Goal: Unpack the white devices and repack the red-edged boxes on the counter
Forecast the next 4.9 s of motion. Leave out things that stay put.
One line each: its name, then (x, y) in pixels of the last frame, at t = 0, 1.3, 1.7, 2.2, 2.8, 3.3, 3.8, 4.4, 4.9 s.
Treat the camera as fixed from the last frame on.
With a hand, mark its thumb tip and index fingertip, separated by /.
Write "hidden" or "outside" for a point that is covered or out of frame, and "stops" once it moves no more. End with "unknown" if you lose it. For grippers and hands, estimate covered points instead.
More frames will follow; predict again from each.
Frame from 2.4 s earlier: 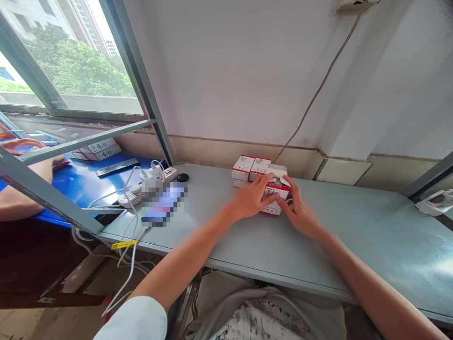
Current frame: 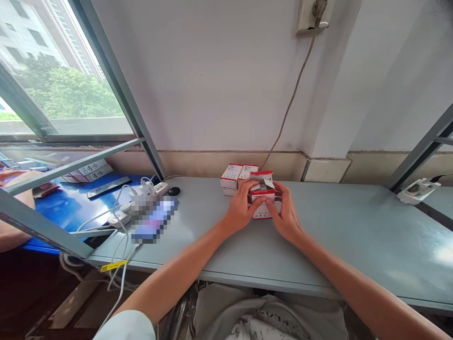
left hand: (264, 198)/(259, 183) (259, 194)/(257, 188) (257, 195)/(262, 184) (256, 193)/(261, 188) (257, 194)/(261, 191) stops
right hand: (267, 200)/(273, 183) (280, 193)/(276, 196) (280, 195)/(276, 185) (277, 197)/(269, 190) (273, 198)/(269, 196) (273, 198)/(270, 194) stops

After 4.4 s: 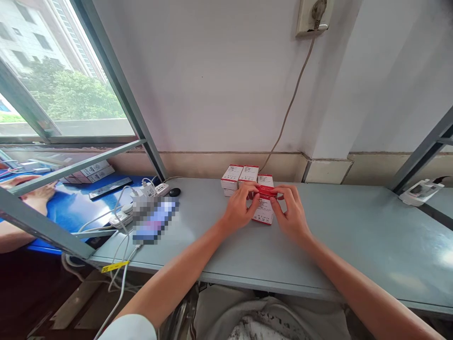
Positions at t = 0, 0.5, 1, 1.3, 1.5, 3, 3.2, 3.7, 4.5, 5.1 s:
left hand: (259, 196)/(259, 193) (260, 197)/(261, 192) (260, 197)/(261, 193) (261, 197)/(261, 193) (261, 197)/(261, 193) (265, 200)/(265, 188) (265, 201)/(265, 188) (265, 201)/(265, 186) stops

